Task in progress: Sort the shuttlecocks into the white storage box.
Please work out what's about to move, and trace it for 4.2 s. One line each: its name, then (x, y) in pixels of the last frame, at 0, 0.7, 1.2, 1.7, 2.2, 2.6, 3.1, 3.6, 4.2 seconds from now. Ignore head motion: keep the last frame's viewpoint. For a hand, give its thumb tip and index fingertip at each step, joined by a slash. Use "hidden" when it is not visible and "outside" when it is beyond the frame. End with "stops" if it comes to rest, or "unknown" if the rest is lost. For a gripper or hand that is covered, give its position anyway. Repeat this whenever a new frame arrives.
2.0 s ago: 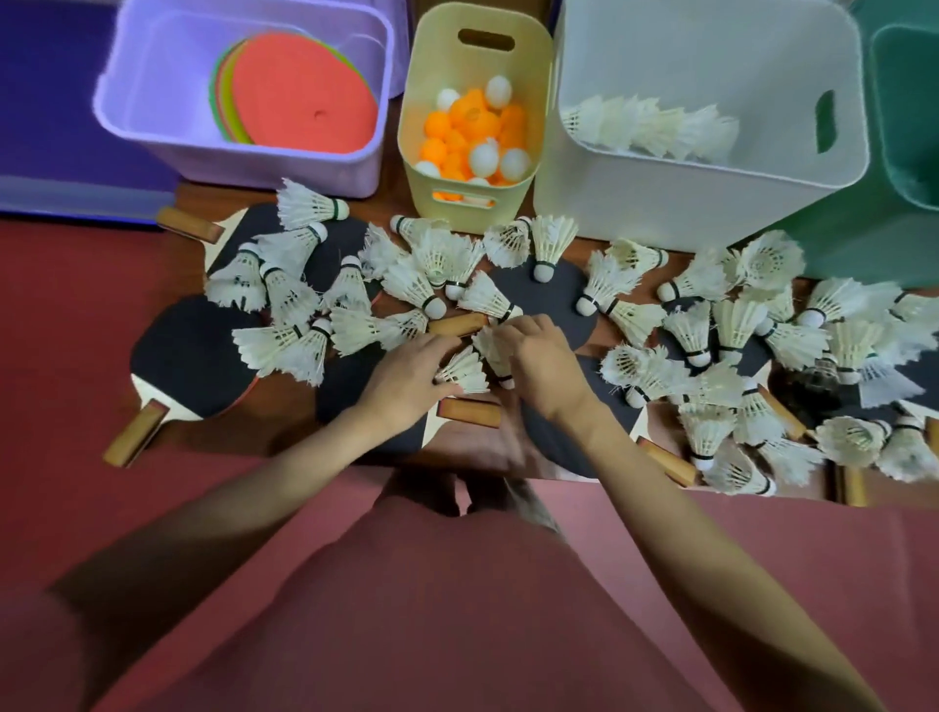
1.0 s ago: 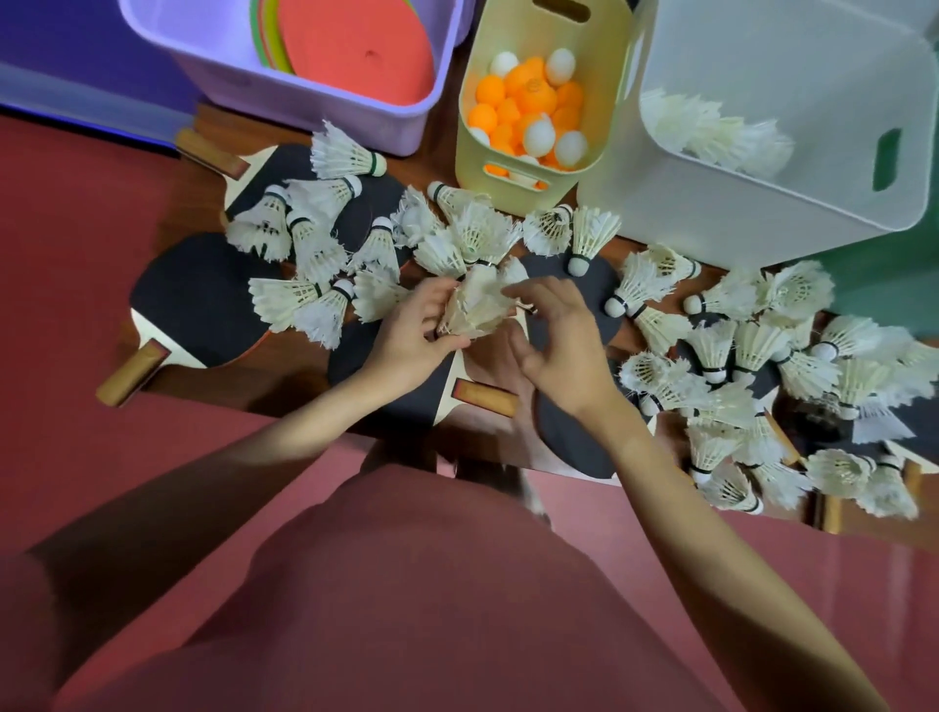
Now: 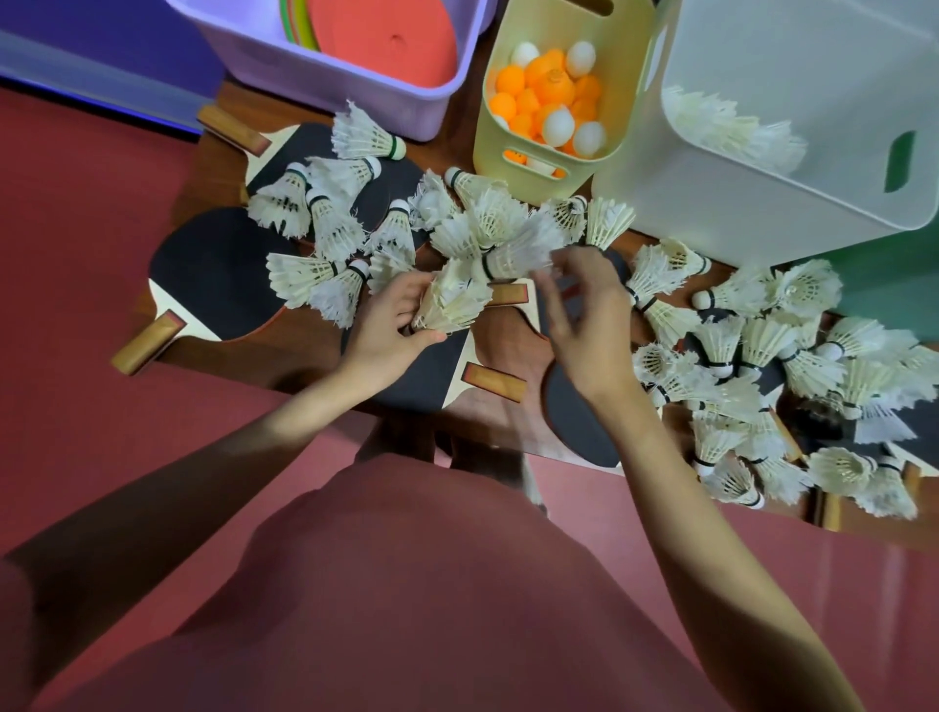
stack of white shuttlecocks: (452, 298) (410, 291) (396, 291) (481, 257) (703, 155) (812, 80) (699, 145) (682, 158) (728, 131)
white shuttlecock: (456, 238) (456, 238) (456, 247) (577, 230) hidden hidden hidden hidden hidden
left hand: (441, 339)/(435, 282) (399, 344)/(375, 294) (384, 353)/(359, 302) (454, 316)/(449, 252) (667, 202)/(688, 115) (746, 109)/(769, 45) (652, 140)/(668, 118) (646, 127)/(656, 124) (726, 66)/(741, 54)
right hand: (542, 268)/(546, 270) (487, 284)/(482, 272) (482, 283)/(480, 292) (599, 244)/(611, 260) (780, 182)/(784, 175) (926, 93)/(898, 105) (755, 160)/(744, 175) (732, 174)/(725, 183) (781, 111)/(786, 77)

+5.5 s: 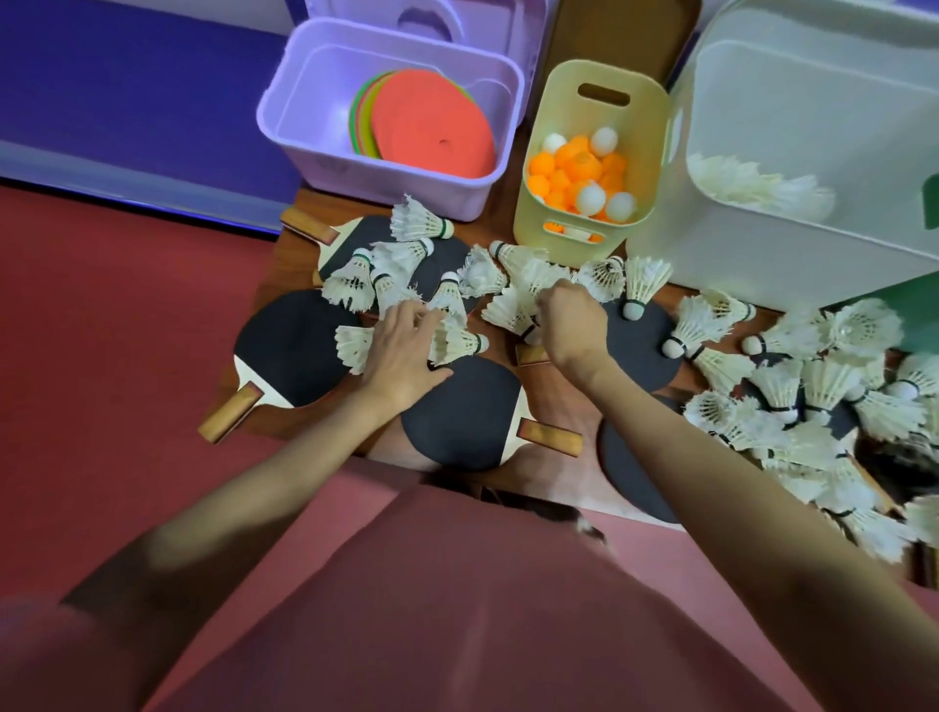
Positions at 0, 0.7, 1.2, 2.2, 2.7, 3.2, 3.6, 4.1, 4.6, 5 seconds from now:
stack of white shuttlecocks: (455, 342) (468, 326) (439, 321) (435, 322) (434, 324) (395, 332) (386, 334) (433, 308) (632, 267) (843, 169)
white shuttlecock: (540, 282) (523, 270) hidden hidden hidden hidden hidden hidden hidden hidden
white shuttlecock: hidden hidden hidden (512, 326) (498, 261) hidden hidden hidden hidden hidden
white shuttlecock: hidden hidden hidden hidden hidden (437, 306) (448, 302) (538, 261) hidden hidden
left hand: (449, 369)/(437, 315) (482, 352)/(456, 289) (459, 357)/(417, 305) (445, 359)/(413, 311) (441, 361)/(414, 316) (394, 376)/(362, 328) (383, 380)/(352, 332) (430, 356)/(403, 306) (635, 313)/(635, 237) (844, 203)/(855, 132)
right hand: (563, 320)/(553, 319) (555, 302)/(543, 290) (513, 332)/(486, 290) (529, 319)/(513, 311) (523, 268)/(522, 277) (452, 307)/(446, 304) (448, 310)/(460, 303) (573, 259)/(572, 276) (730, 259)/(732, 294) outside

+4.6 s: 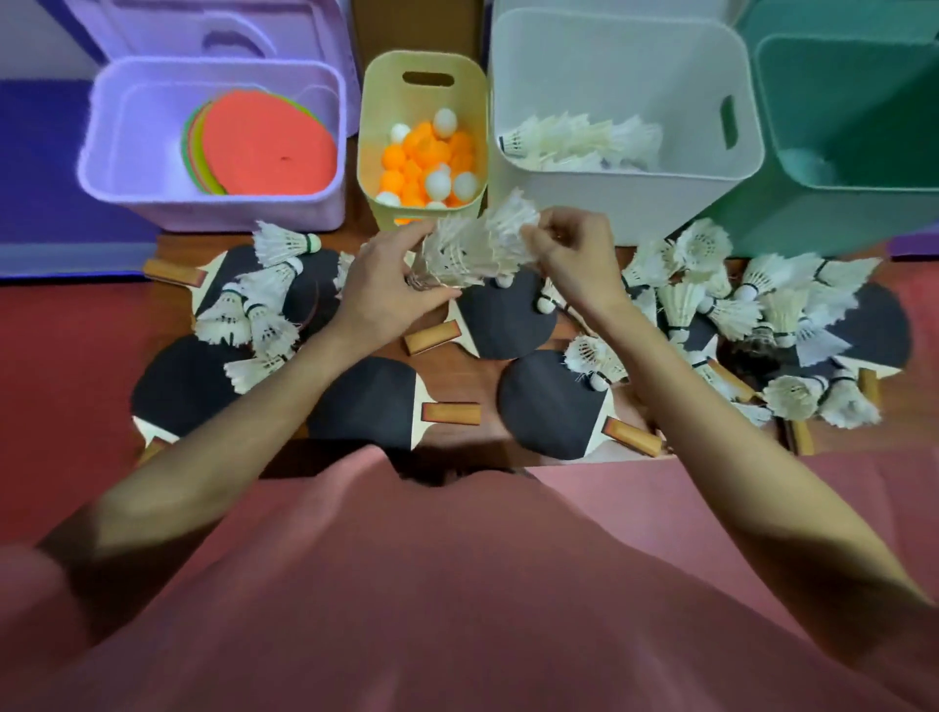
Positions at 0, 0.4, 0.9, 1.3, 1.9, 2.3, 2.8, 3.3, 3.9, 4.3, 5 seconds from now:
stack of white shuttlecocks: (472, 247) (623, 118) (673, 115) (639, 152) (613, 177) (605, 172) (630, 174) (630, 174) hidden hidden hidden
left hand: (461, 295)/(445, 227) (609, 157)/(605, 91) (665, 149)/(644, 118) (635, 170)/(633, 130) (606, 177)/(603, 151) (604, 144)/(598, 122) (520, 154)/(523, 134) (352, 301)/(347, 281) (320, 297)/(315, 274) (334, 307)/(305, 261) (349, 277)/(346, 225)
right hand: (525, 230)/(537, 259) (726, 97)/(743, 101) (752, 93)/(738, 100) (705, 148)/(698, 141) (665, 164)/(659, 169) (681, 161)/(666, 167) (585, 136)/(580, 121) (450, 283)/(446, 268) (362, 286)/(346, 262) (370, 276)/(374, 276) (354, 270)/(356, 243)

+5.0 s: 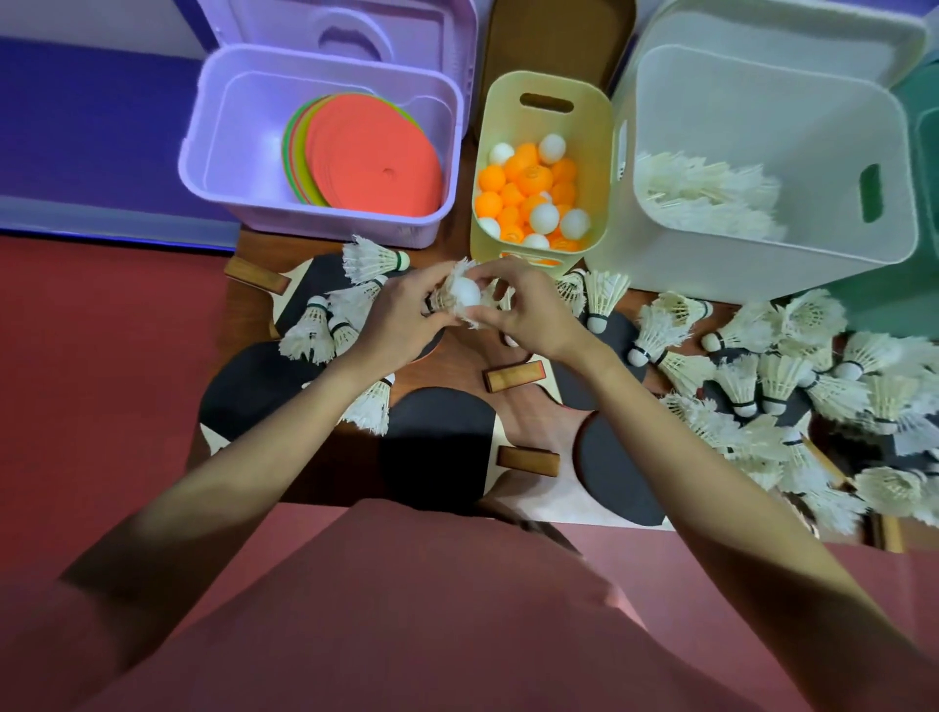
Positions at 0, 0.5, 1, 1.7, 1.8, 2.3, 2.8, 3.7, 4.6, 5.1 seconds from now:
stack of white shuttlecocks: (458, 295) (434, 267) (404, 287) (381, 312) (385, 314) (419, 312) (423, 296) (459, 306) (458, 288) (573, 276)
white table tennis ball: (465, 292) (544, 218) stops
white shuttlecock: (483, 292) (483, 292) (473, 286) (444, 284) (443, 288) hidden hidden hidden hidden hidden
white shuttlecock: (515, 317) (515, 317) (515, 317) (515, 317) (515, 317) (515, 317) (515, 317) (483, 290) hidden hidden
white shuttlecock: (566, 292) (566, 292) (566, 292) (566, 292) (566, 292) (566, 292) (566, 292) (566, 292) (569, 300) (620, 269)
left hand: (459, 317)/(464, 261) (440, 295)/(426, 241) (408, 318)/(389, 292) (390, 338)/(374, 294) (394, 337)/(377, 295) (420, 340)/(410, 296) (418, 332)/(404, 291) (455, 343)/(443, 300) (445, 332)/(428, 291) (535, 310)/(524, 265)
right hand: (467, 311)/(470, 280) (522, 219)/(544, 202) (484, 311)/(478, 282) (480, 295)/(475, 294) (476, 305)/(475, 301) (460, 315)/(461, 310) (523, 310)/(518, 278) (501, 303)/(496, 307) (599, 296)/(594, 301) (644, 272)/(650, 282)

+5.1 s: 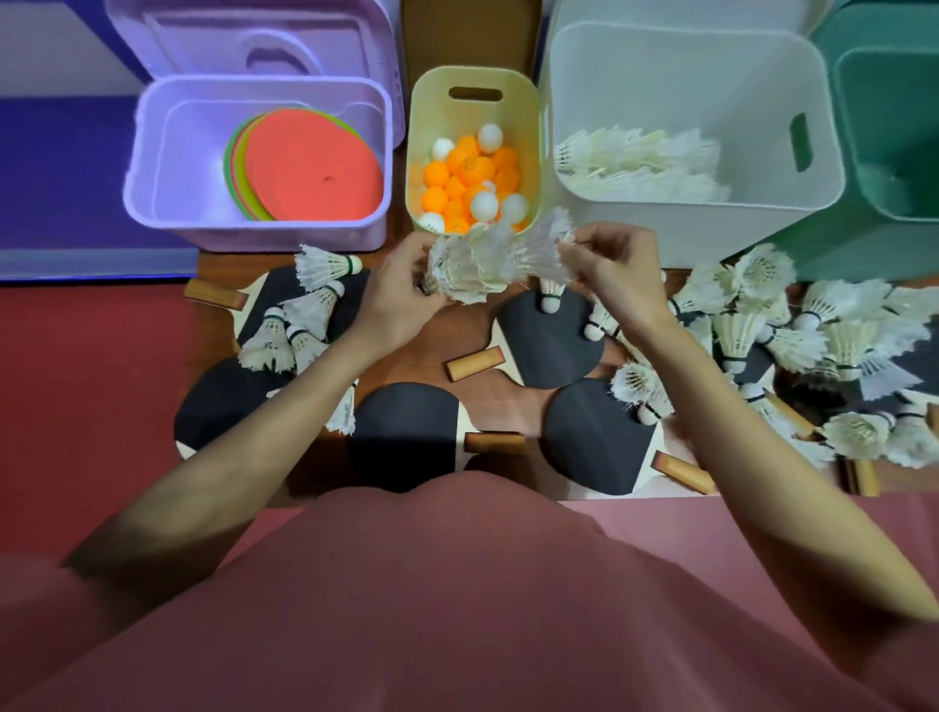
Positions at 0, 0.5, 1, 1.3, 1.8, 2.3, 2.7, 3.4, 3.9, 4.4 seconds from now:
stack of white shuttlecocks: (491, 258) (642, 129) (652, 173) (631, 205) (626, 211) stops
stack of white shuttlecocks: (552, 292) (552, 292) (552, 292) (552, 292) (552, 292) (552, 292) (559, 273) (576, 306) (577, 297) (556, 306)
white shuttlecock: (606, 308) (606, 308) (606, 308) (606, 308) (606, 308) (606, 308) (599, 310) (592, 291) hidden hidden
left hand: (463, 295)/(451, 254) (591, 178)/(588, 125) (605, 210)/(598, 175) (582, 231)/(590, 189) (610, 159)/(608, 151) (557, 276)/(537, 268) (570, 288)/(534, 273) (574, 341)/(558, 304) (578, 338)/(564, 300) (555, 342)/(541, 308)
right hand: (561, 246)/(563, 254) (737, 103)/(719, 104) (693, 187)/(696, 197) (677, 214)/(679, 217) (665, 170)/(662, 169) (637, 291)/(632, 265) (613, 310)/(610, 297) (603, 314)/(598, 311) (671, 280)/(664, 271) (668, 282)/(659, 287)

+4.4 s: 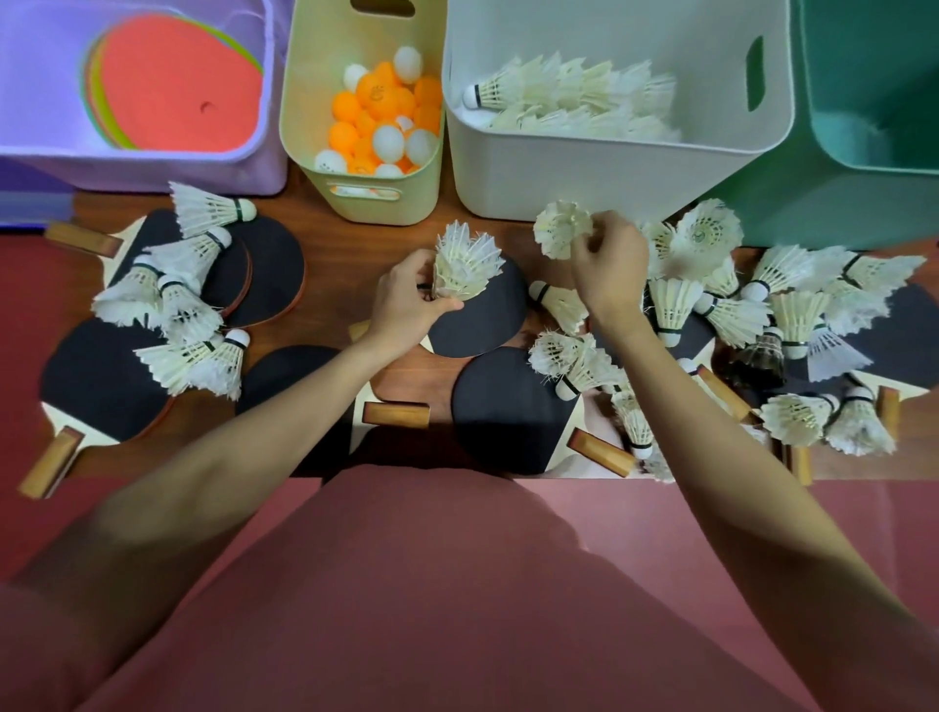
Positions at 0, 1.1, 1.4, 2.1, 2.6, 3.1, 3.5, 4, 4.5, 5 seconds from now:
stack of white shuttlecocks: (465, 263) (484, 243) (477, 239) (620, 65) (692, 71) (659, 130) (633, 160) hidden hidden hidden
white shuttlecock: (560, 304) (556, 299) (571, 271) hidden hidden hidden hidden hidden hidden hidden
left hand: (462, 305)/(449, 264) (468, 294)/(458, 248) (458, 290)/(447, 240) (553, 131)/(555, 65) (642, 130)/(645, 95) (613, 181)/(619, 141) (602, 177)/(602, 151) (475, 96)/(485, 65) (222, 326)/(217, 294) (76, 346)/(71, 306)
right hand: (591, 238)/(583, 244) (576, 306)/(589, 297) (601, 278)/(598, 255) (710, 81)/(733, 25) (765, 47)/(759, 26) (731, 111)/(718, 114) (674, 158)/(679, 165) (573, 132)/(583, 77) (350, 311)/(341, 266) (202, 337)/(167, 280)

